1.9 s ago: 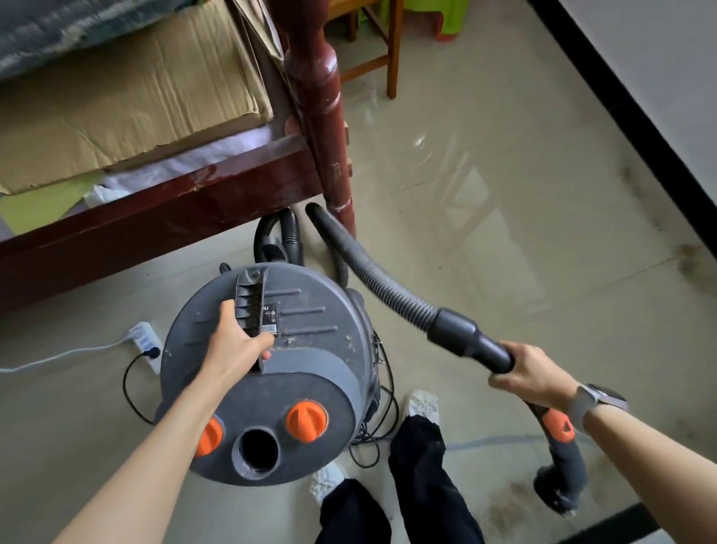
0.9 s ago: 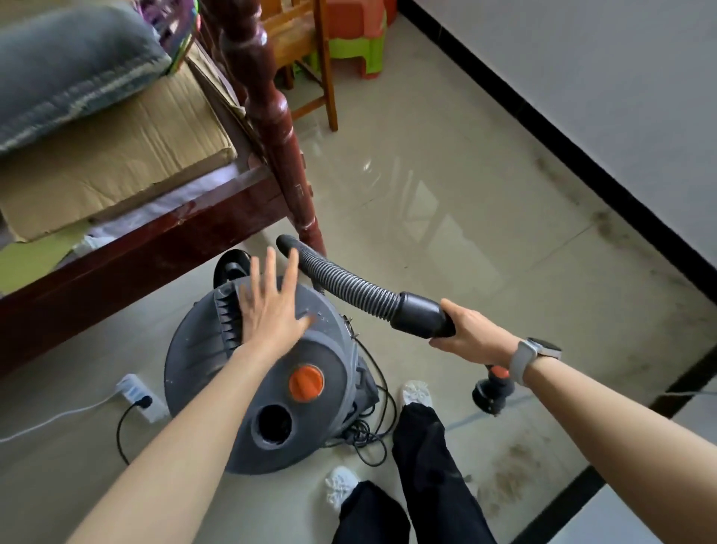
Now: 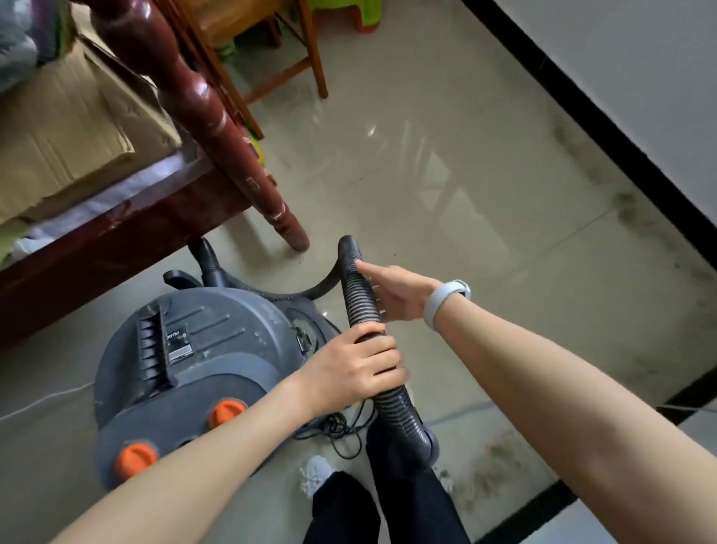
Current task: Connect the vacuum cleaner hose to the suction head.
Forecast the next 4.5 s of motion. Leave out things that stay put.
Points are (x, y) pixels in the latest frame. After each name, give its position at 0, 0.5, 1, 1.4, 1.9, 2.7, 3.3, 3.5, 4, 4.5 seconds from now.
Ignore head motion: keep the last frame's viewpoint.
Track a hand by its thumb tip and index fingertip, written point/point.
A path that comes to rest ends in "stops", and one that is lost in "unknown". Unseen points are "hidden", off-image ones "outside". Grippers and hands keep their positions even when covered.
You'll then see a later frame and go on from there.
gray canister vacuum cleaner: (207, 376) (212, 379) (216, 382) (230, 350) (222, 388) (249, 343) (273, 306) (254, 293) stops
black vacuum hose with orange-collared handle and brush head: (378, 359) (380, 320) (418, 304) (441, 304) (412, 311) (464, 312) (457, 282) (458, 298) (387, 315) (415, 303)
left hand: (391, 353)/(393, 366) (186, 321)/(133, 320) (183, 339)/(162, 335) (215, 305)/(199, 295) (198, 355)/(181, 336) (261, 295)/(264, 263) (304, 257)/(294, 223) (321, 272)/(305, 241) (405, 329)/(392, 331) (397, 219)/(417, 231)
right hand: (350, 262)/(351, 290) (349, 281)/(364, 294) (393, 268)/(409, 270) (423, 264)/(437, 271) (396, 270)/(416, 277) (441, 286)/(464, 280) (445, 242)/(465, 247) (451, 249)/(467, 263) (468, 271)/(455, 269) (397, 327)/(409, 317)

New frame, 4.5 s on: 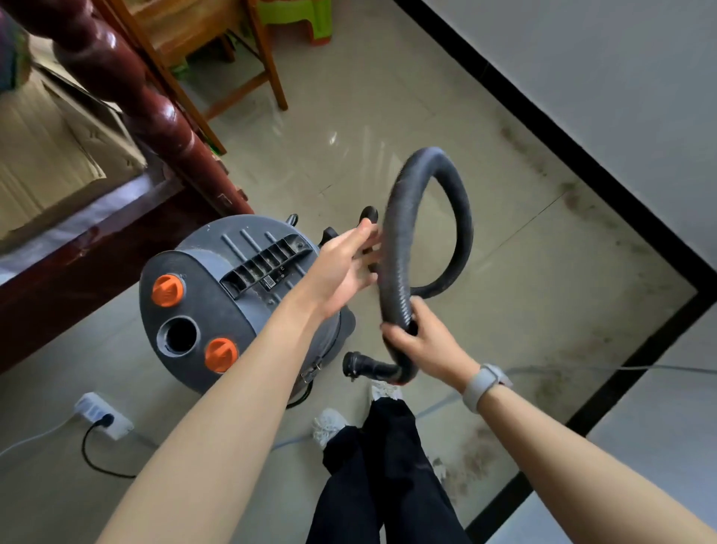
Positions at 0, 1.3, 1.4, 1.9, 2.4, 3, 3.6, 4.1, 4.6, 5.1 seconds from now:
black vacuum hose with orange-collared handle and brush head: (395, 297) (297, 334) (296, 341) (310, 305) (307, 278) (292, 279) (296, 258) (333, 228) (383, 116) outside
left hand: (372, 223)/(391, 232) (278, 359)/(259, 324) (292, 360)/(268, 317) (182, 370)/(184, 364) (225, 374)/(219, 356) (212, 390)/(215, 366) (161, 287)/(157, 280) (143, 329)/(157, 299) (253, 210)/(244, 199) outside
right hand: (381, 321)/(391, 311) (348, 319)/(350, 304) (339, 341)/(327, 315) (296, 321)/(298, 287) (293, 287)/(307, 268) (271, 287)/(286, 265) (268, 262)/(284, 236) (306, 230)/(324, 208) (351, 117)/(374, 91) outside

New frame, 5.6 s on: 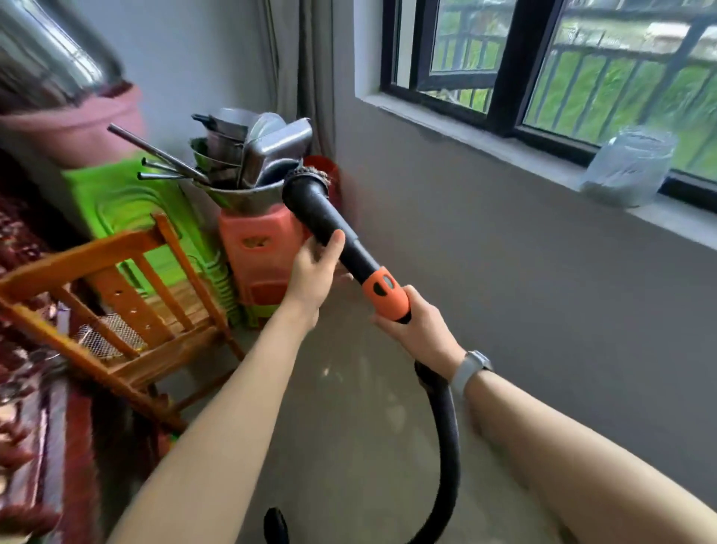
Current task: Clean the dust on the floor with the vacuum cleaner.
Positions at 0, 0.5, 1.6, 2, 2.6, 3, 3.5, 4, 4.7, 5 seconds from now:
black vacuum hose with orange-collared handle and brush head: (387, 294) (364, 195) (346, 263) (331, 308) (338, 304) (349, 296) (337, 290) (334, 288) (362, 308) (361, 303)
left hand: (339, 231)/(346, 232) (350, 244)/(349, 243) (331, 287)/(327, 286) (320, 322)/(314, 325) (327, 320)/(321, 322) (342, 310)/(335, 314) (330, 303)/(325, 308) (330, 304)/(325, 308) (346, 321)/(341, 324) (347, 318)/(342, 320)
right hand: (370, 316)/(390, 308) (350, 205)/(363, 208) (339, 264)/(340, 267) (324, 307)/(325, 310) (332, 304)/(332, 307) (345, 295)/(345, 299) (331, 289)/(331, 293) (327, 290)/(328, 294) (356, 307)/(355, 311) (355, 302)/(354, 307)

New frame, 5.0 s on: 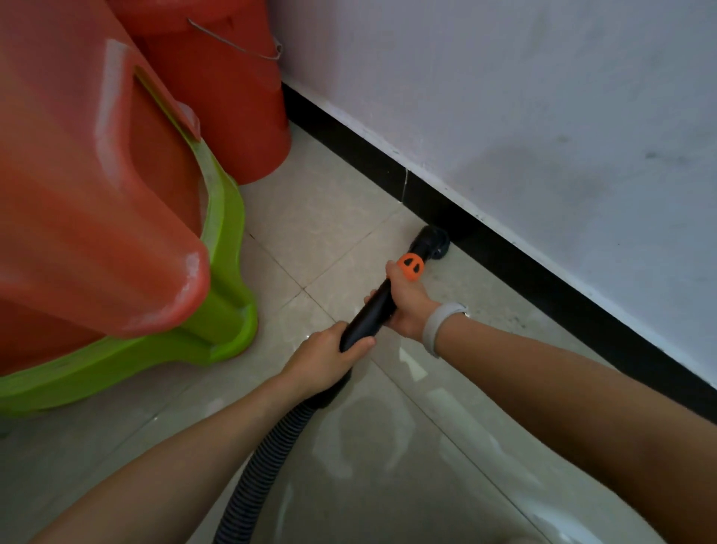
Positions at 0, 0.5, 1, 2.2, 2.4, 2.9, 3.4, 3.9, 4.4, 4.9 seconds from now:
black vacuum hose with orange-collared handle and brush head: (408, 269) (377, 245) (453, 314) (449, 328) (365, 301) (368, 303) (450, 342) (470, 399) (353, 327) (444, 417)
left hand: (374, 337)/(354, 343) (345, 331)/(326, 328) (402, 403)/(392, 390) (405, 400)/(377, 395) (336, 378)/(312, 386) (342, 372)/(321, 382) (402, 402)/(378, 406) (416, 447)/(396, 447) (313, 389)/(295, 402) (379, 474)/(353, 468)
right hand: (383, 264)/(381, 280) (351, 240)/(356, 256) (429, 308)/(428, 324) (421, 319)/(422, 334) (337, 302)/(343, 315) (349, 296)/(343, 319) (428, 326)/(419, 344) (476, 365)/(474, 381) (334, 305)/(349, 315) (438, 388)/(435, 403)

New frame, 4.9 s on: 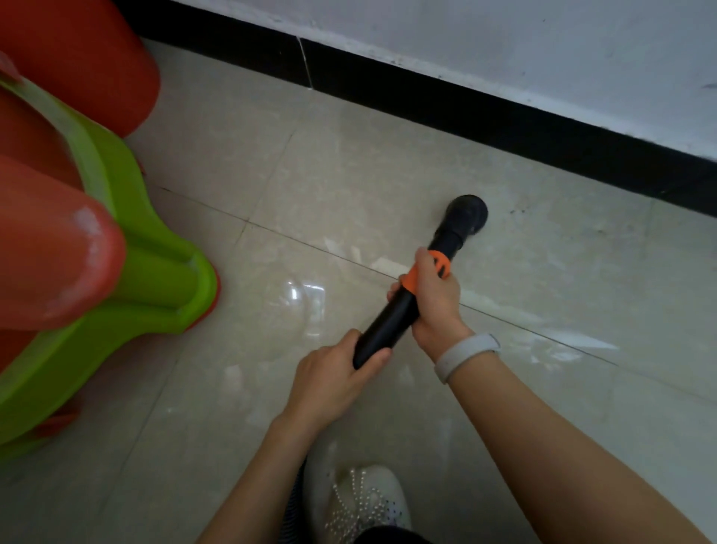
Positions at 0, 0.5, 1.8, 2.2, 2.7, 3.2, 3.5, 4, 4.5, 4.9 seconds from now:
black vacuum hose with orange-collared handle and brush head: (426, 273) (280, 264) (351, 326) (372, 366) (370, 387) (244, 416) (343, 360) (557, 285) (512, 242) (490, 223)
left hand: (385, 345)/(360, 352) (281, 346)/(273, 368) (329, 415)/(314, 425) (346, 452)/(327, 460) (348, 486)/(325, 500) (243, 529)/outside (320, 446)/(299, 472) (514, 337)/(477, 343) (472, 301)/(440, 307) (457, 280)/(428, 302)
right hand: (412, 251)/(414, 265) (258, 248)/(267, 264) (342, 298)/(341, 321) (367, 335)/(362, 359) (361, 355)/(355, 375) (228, 384)/(236, 414) (333, 329)/(331, 358) (559, 254)/(539, 275) (517, 218)/(495, 238) (473, 209)/(469, 229)

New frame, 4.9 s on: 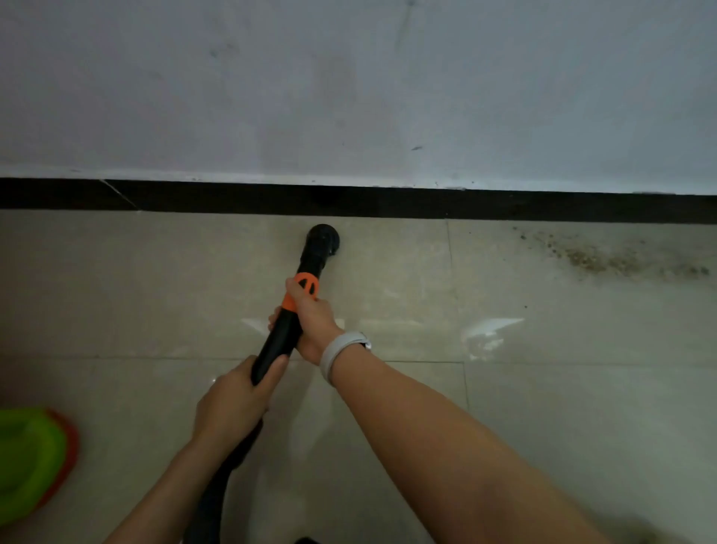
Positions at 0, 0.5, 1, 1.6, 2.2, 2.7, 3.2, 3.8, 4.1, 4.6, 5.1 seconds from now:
black vacuum hose with orange-collared handle and brush head: (300, 293) (489, 278) (611, 262) (537, 280) (531, 325) (448, 368) (492, 350) (572, 387) (483, 415) (640, 438) (528, 452)
left hand: (284, 352)/(271, 379) (473, 329)/(442, 336) (599, 297)/(548, 282) (520, 331)/(486, 342) (512, 380)/(483, 396) (457, 424)/(441, 454) (501, 400)/(487, 431) (572, 435)/(542, 456) (503, 470)/(481, 498) (628, 478)/(587, 482) (545, 489)/(513, 525)
right hand: (284, 285)/(285, 303) (463, 266)/(464, 282) (584, 243)/(568, 257) (508, 270)/(510, 284) (511, 306)/(511, 324) (426, 354)/(431, 371) (471, 334)/(480, 351) (547, 364)/(552, 378) (464, 370)/(464, 384) (631, 402)/(632, 415) (523, 395)/(507, 411)

